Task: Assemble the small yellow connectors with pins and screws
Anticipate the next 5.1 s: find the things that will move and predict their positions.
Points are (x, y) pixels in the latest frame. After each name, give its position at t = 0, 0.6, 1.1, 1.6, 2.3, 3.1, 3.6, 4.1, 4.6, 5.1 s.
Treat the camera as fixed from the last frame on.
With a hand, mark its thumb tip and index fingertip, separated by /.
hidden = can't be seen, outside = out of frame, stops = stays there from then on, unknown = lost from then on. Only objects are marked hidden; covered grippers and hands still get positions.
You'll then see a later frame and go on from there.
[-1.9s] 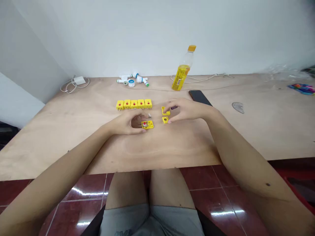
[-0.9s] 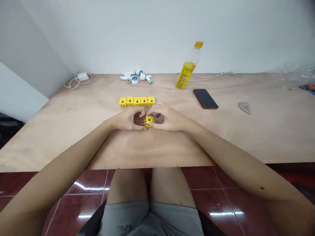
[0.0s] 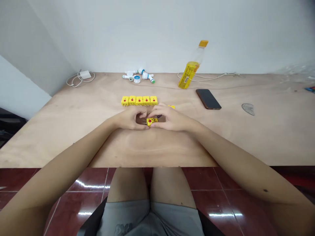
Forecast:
yellow plug body with metal pins: (152, 121) (152, 121) (152, 122) (152, 121) (154, 109) (154, 111) (154, 110) (156, 113) (156, 119) (154, 121)
small yellow plug cover with round hole: (150, 121) (150, 121) (150, 122) (150, 121) (152, 106) (153, 109) (153, 108) (153, 113) (154, 117) (152, 120)
small purple-handled screwdriver: (159, 116) (159, 116) (159, 117) (162, 116) (170, 108) (170, 112) (171, 112) (167, 115) (165, 119) (166, 119)
left hand: (148, 128)/(138, 118) (148, 128)/(139, 119) (148, 128)/(138, 120) (148, 127)/(138, 119) (154, 114)/(155, 106) (154, 114)/(153, 110) (154, 114)/(152, 108) (153, 113)/(158, 112) (152, 123)/(152, 118) (153, 126)/(146, 122)
right hand: (150, 126)/(148, 122) (150, 126)/(148, 121) (150, 126)/(146, 122) (151, 126)/(150, 121) (154, 113)/(154, 107) (156, 113)/(158, 111) (156, 112)/(157, 110) (156, 113)/(157, 115) (156, 118)/(158, 120) (155, 123)/(158, 124)

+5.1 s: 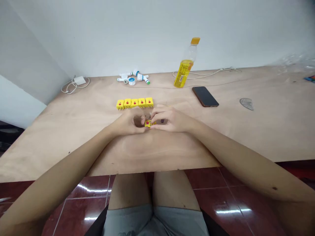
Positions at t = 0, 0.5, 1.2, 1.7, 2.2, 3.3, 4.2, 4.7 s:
small purple-handled screwdriver: (162, 121) (162, 113) (161, 114) (161, 113) (166, 109) (167, 112) (157, 123) (156, 124)
left hand: (149, 128)/(142, 125) (143, 117)/(144, 117) (150, 119)/(150, 119) (150, 117)/(150, 119) (150, 106)/(148, 112) (154, 105)/(150, 113) (149, 135)/(140, 122) (147, 135)/(139, 122)
right hand: (151, 126)/(154, 127) (157, 114)/(153, 117) (158, 115)/(154, 119) (158, 114)/(154, 118) (153, 108)/(152, 109) (152, 109)/(150, 110) (147, 123)/(145, 127) (148, 125)/(147, 130)

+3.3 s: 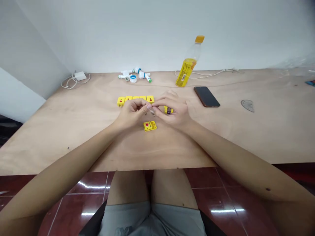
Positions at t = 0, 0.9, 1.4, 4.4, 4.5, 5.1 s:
small purple-handled screwdriver: (169, 110) (157, 121) (157, 122) (149, 108) (151, 104) (151, 103)
left hand: (155, 103)/(151, 111) (149, 133)/(141, 120) (148, 133)/(140, 120) (149, 131)/(147, 125) (149, 131)/(146, 125) (146, 131)/(145, 125)
right hand: (153, 107)/(152, 108) (148, 121)/(145, 125) (148, 123)/(147, 128) (148, 93)/(142, 99) (149, 91)/(142, 99) (147, 91)/(144, 101)

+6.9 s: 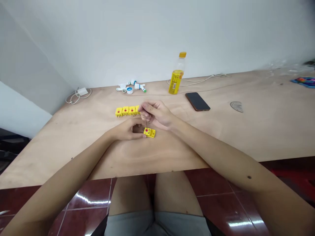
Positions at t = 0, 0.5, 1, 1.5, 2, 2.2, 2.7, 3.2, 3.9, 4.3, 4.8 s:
yellow plug body with metal pins: (150, 133) (150, 134) (150, 134) (150, 134) (150, 137) (151, 138) (151, 138) (150, 139) (145, 132) (143, 130) (143, 129)
small yellow plug cover with round hole: (147, 131) (147, 132) (147, 132) (147, 133) (148, 135) (149, 135) (148, 136) (147, 136) (142, 131) (140, 130) (140, 129)
small purple-handled screwdriver: (147, 115) (146, 113) (147, 114) (145, 118) (147, 120) (148, 116) (147, 116) (147, 115) (161, 102) (156, 116) (153, 119)
left hand: (147, 137)/(147, 131) (146, 138)/(151, 130) (146, 137)/(150, 131) (147, 139)/(150, 129) (147, 141)/(150, 131) (146, 140)/(152, 133) (146, 142)/(150, 135) (149, 143)/(150, 137) (145, 140)/(139, 132) (143, 139)/(137, 130) (143, 138)/(138, 130)
right hand: (143, 101)/(139, 110) (140, 102)/(137, 112) (142, 102)/(143, 112) (143, 111)/(141, 117) (147, 107)/(146, 117) (144, 105)/(144, 117) (145, 105)/(140, 119) (144, 103)/(141, 117) (148, 101)/(152, 107) (153, 121)/(151, 123) (149, 123)/(154, 125)

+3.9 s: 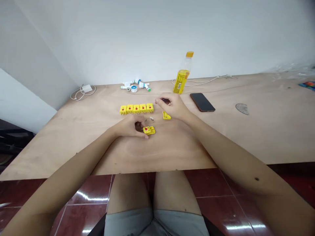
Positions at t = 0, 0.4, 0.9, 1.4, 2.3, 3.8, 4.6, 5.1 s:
yellow plug body with metal pins: (149, 130) (147, 129) (147, 128) (148, 127) (148, 127) (146, 126) stops
small yellow plug cover with round hole: (146, 130) (145, 128) (144, 127) (145, 127) (145, 127) (145, 125) stops
small purple-handled screwdriver: (166, 101) (160, 115) (158, 118) (158, 111) (160, 115) (155, 121) stops
left hand: (149, 139)/(143, 130) (147, 137)/(141, 128) (147, 136)/(142, 128) (148, 120)/(147, 120) (147, 115)/(145, 119) (148, 131)/(141, 124) stops
right hand: (153, 100)/(157, 105) (157, 120)/(155, 122) (153, 122)/(158, 124) (150, 114)/(150, 116) (147, 114)/(146, 117) (148, 123)/(149, 125) (149, 122)/(150, 124) (147, 124)/(148, 126)

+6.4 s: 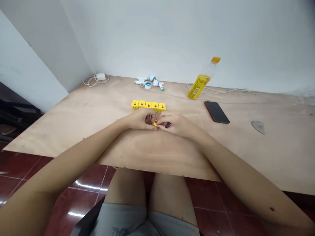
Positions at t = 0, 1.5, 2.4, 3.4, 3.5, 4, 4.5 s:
yellow plug body with metal pins: (155, 124) (161, 126) stops
small purple-handled screwdriver: (167, 125) (173, 109) (173, 109) (170, 111) (170, 110) (171, 112) (170, 114)
right hand: (158, 125)/(157, 128) (179, 92)/(177, 115) (179, 90)/(176, 113) (173, 101)/(162, 110) (173, 102)/(161, 111) (172, 101)/(160, 110) (170, 104)/(159, 111)

